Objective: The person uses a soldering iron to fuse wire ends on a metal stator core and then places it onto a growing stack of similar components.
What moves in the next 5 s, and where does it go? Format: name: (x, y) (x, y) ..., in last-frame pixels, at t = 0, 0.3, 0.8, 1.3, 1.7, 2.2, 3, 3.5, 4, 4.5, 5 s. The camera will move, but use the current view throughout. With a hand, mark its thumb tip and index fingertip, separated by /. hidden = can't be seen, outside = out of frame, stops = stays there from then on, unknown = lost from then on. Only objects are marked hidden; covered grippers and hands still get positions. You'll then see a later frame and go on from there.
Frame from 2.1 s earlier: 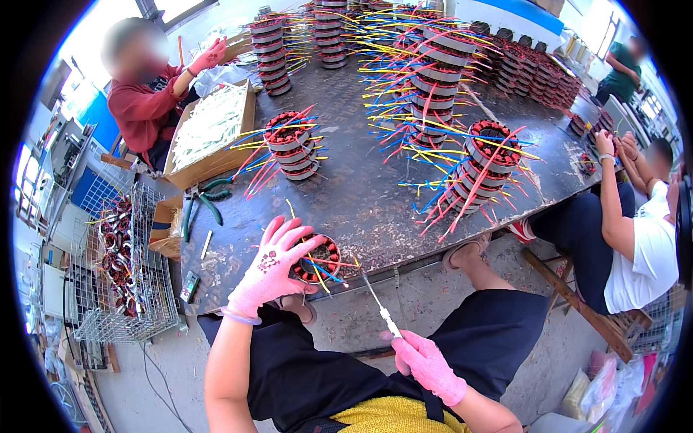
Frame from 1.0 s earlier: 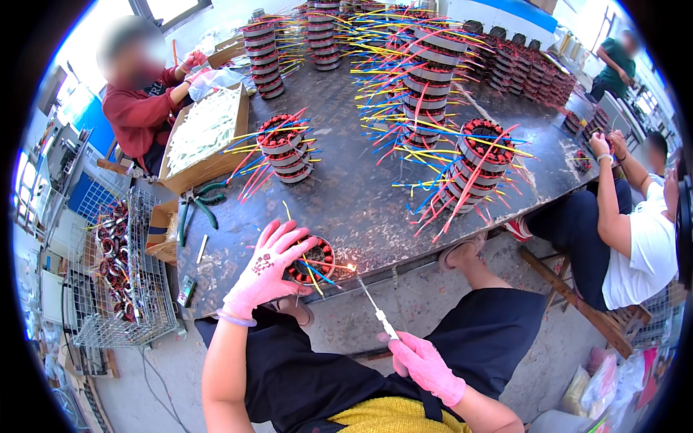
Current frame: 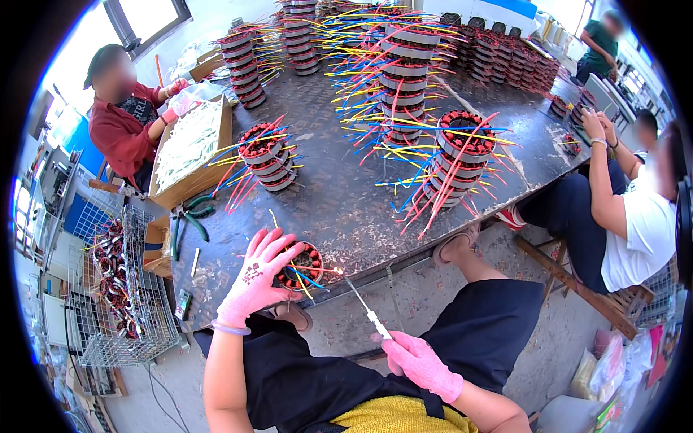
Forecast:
white-handled soldering torch: (375, 319) (373, 320) (374, 320) (372, 320) (373, 320) (372, 319) (411, 309) (416, 301) (412, 304) (423, 310) (493, 294)
stator core with colored wires: hidden hidden hidden (296, 267) (297, 267) (296, 268) (211, 145) (258, 134) stops
right hand: (385, 342)/(371, 340) (385, 343)/(371, 339) (385, 342)/(371, 340) (385, 343)/(370, 340) (383, 343)/(369, 338) (384, 342)/(369, 339) (422, 333)/(420, 352) (427, 327)/(415, 337) (425, 331)/(424, 349) (434, 337)/(432, 357) (492, 329)/(475, 326)

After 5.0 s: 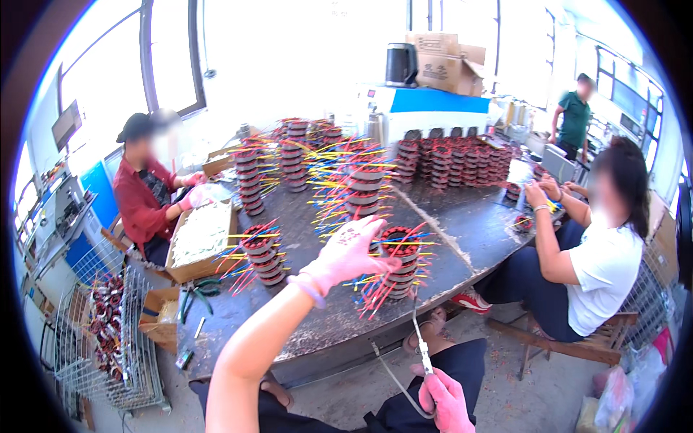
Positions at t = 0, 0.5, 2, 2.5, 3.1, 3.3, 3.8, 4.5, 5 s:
white-handled soldering torch: (424, 352) (422, 358) (343, 384) (339, 390) stops
stator core with colored wires: (398, 241) (359, 245) (271, 337) stops
left hand: (394, 266)/(379, 224) (368, 277)/(359, 222) (293, 354)/(269, 313) (283, 357)/(269, 316) stops
right hand: (427, 377)/(415, 378) (426, 382)/(410, 378) (351, 400)/(345, 401) (347, 404)/(341, 406) (344, 407)/(337, 407) stops

